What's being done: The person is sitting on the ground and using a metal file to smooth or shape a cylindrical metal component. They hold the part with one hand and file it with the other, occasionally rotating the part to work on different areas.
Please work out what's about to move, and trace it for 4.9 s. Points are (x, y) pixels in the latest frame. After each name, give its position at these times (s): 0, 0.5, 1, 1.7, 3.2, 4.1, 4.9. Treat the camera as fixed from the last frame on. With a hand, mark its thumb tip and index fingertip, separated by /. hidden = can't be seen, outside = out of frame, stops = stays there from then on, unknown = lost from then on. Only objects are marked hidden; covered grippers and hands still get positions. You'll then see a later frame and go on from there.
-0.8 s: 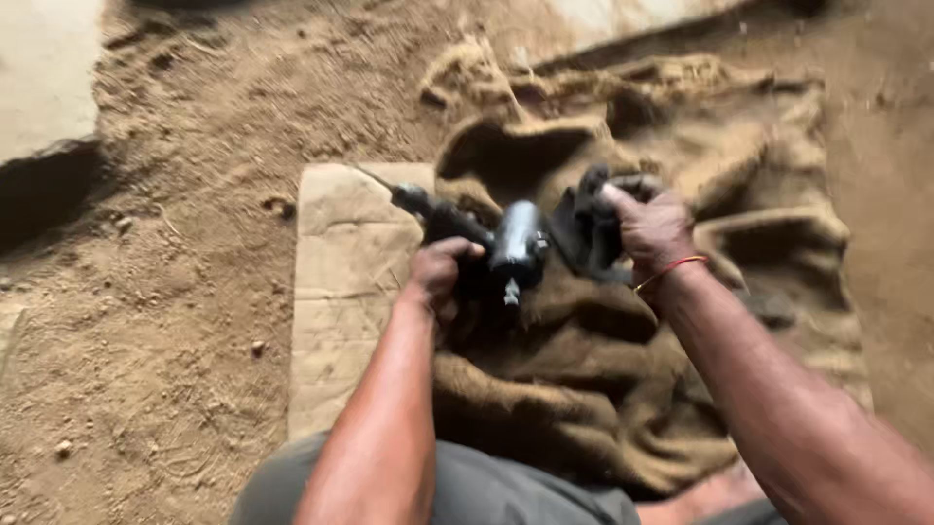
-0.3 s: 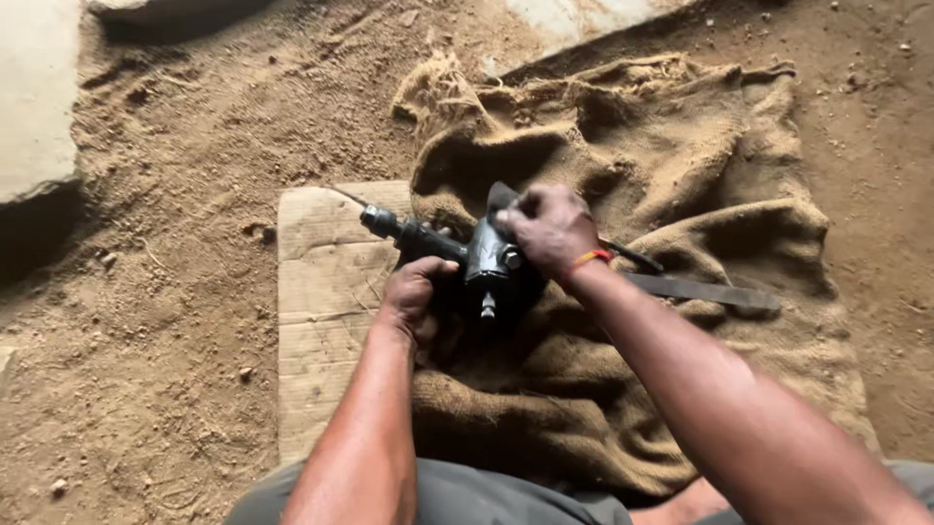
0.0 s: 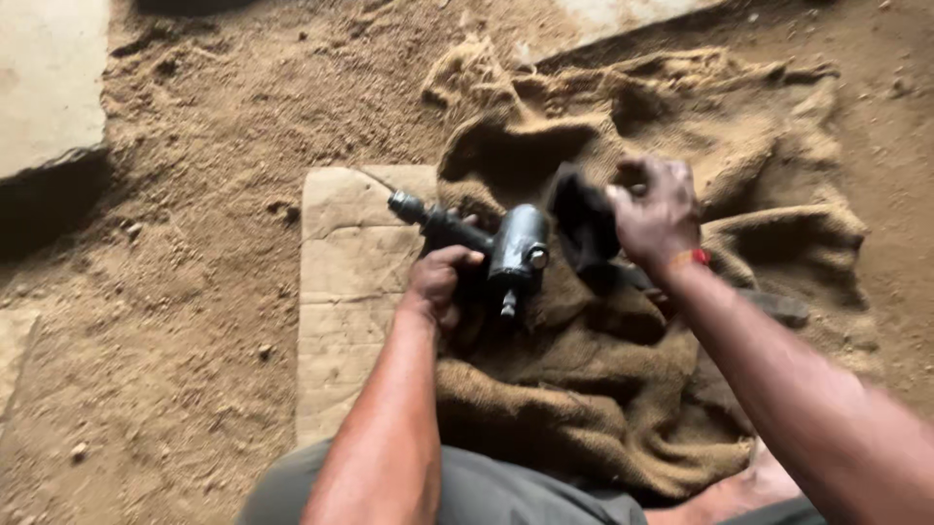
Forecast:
black cylindrical metal component: (496, 248) (500, 256) (518, 256) (531, 255) (523, 254) (522, 256) (514, 260)
dark cloth rag: (587, 226) (551, 260) stops
long flat metal file: (737, 299) (714, 329) (716, 290) (732, 276) (734, 278) (750, 253) (716, 305)
left hand: (474, 262)/(473, 225) (480, 264)/(480, 233) (498, 258)/(500, 267) (507, 262)/(489, 233) (503, 256)/(508, 260) (497, 260)/(495, 246) (488, 263)/(496, 265)
right hand: (616, 193)/(629, 175) (625, 292)/(634, 263) (640, 261)/(643, 245) (599, 270)/(593, 271) (589, 264)/(579, 256) (589, 264)/(572, 255) (564, 265)/(566, 242)

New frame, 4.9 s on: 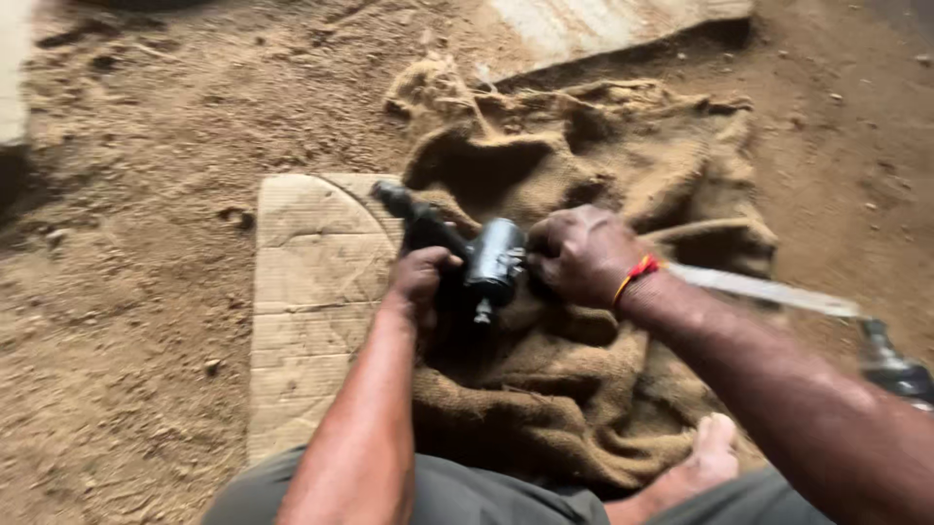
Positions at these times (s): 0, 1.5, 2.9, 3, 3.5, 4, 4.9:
black cylindrical metal component: (477, 257) (452, 271) (462, 267) (467, 268) (473, 270) (478, 272) (486, 258)
long flat metal file: (698, 277) (679, 335) (669, 320) (692, 323) (689, 318) (676, 329) (680, 337)
left hand: (451, 260)/(460, 262) (422, 238)/(424, 249) (431, 236)/(433, 251) (437, 233)/(437, 246) (456, 230)/(444, 247) (454, 230)/(445, 256) (467, 222)/(443, 245)
right hand: (530, 259)/(531, 237) (521, 298)/(523, 287) (512, 281)/(516, 269) (523, 288)/(523, 274) (533, 285)/(525, 271) (520, 274)/(523, 269) (530, 284)/(532, 272)

